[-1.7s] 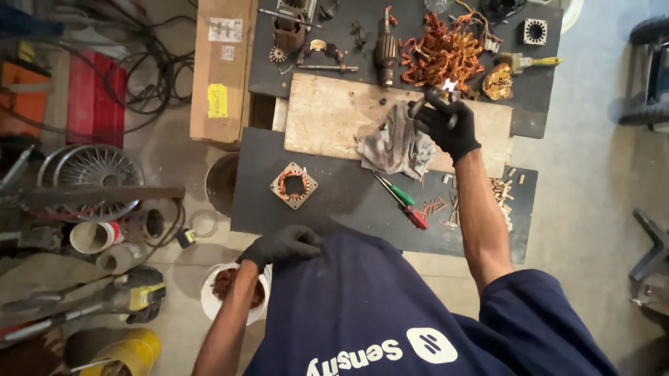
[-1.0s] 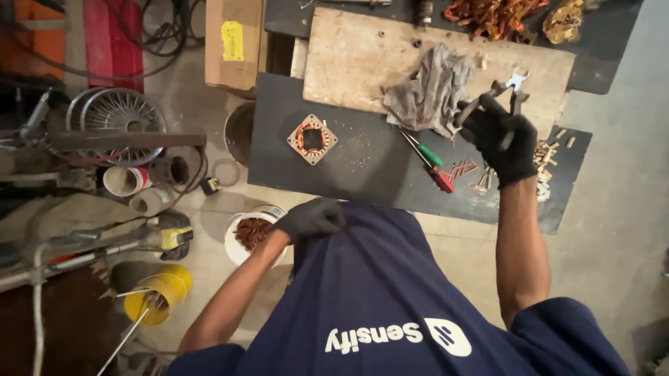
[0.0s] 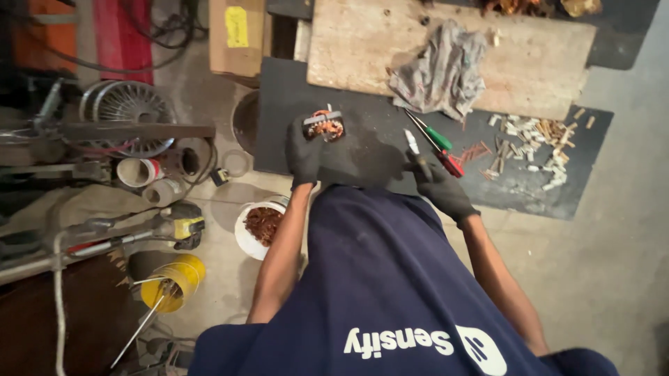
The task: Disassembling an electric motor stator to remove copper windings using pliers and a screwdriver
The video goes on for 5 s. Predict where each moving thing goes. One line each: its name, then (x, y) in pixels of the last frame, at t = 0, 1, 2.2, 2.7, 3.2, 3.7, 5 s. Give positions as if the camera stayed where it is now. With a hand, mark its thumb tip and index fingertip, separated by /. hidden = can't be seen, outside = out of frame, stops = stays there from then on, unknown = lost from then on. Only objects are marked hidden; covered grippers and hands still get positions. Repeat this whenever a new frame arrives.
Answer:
square motor stator with copper windings: (323, 124) (330, 138) (332, 138) (336, 141) stops
metal cutting pliers: (417, 156) (367, 152) (366, 154) stops
left hand: (321, 130)/(308, 114) (327, 148)/(315, 132) (324, 122)/(319, 125) (330, 114)/(321, 114) (327, 107)/(326, 126) (329, 107)/(329, 123) (329, 105)/(322, 123)
right hand: (410, 188)/(406, 169) (375, 167)/(367, 153) (372, 166)/(377, 149) (360, 166)/(360, 143) (357, 160)/(367, 146) (363, 167)/(371, 150) (360, 169)/(364, 150)

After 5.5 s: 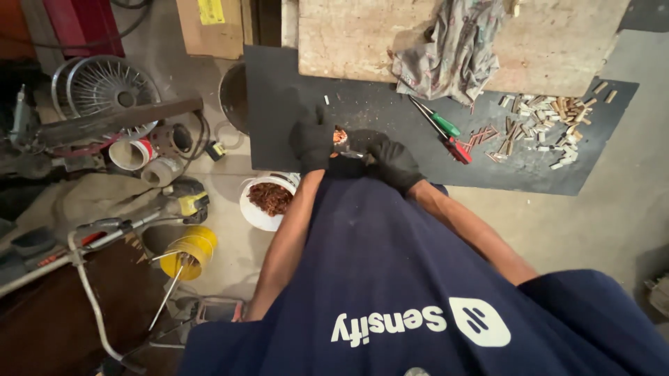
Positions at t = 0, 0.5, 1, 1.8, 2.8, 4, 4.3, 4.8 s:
right hand: (361, 162)/(379, 147) (363, 177)/(365, 151) (371, 180)/(367, 166) (356, 169)/(366, 148) (368, 174)/(368, 151) (362, 164)/(364, 142) (362, 167)/(370, 148) (356, 166)/(367, 145)

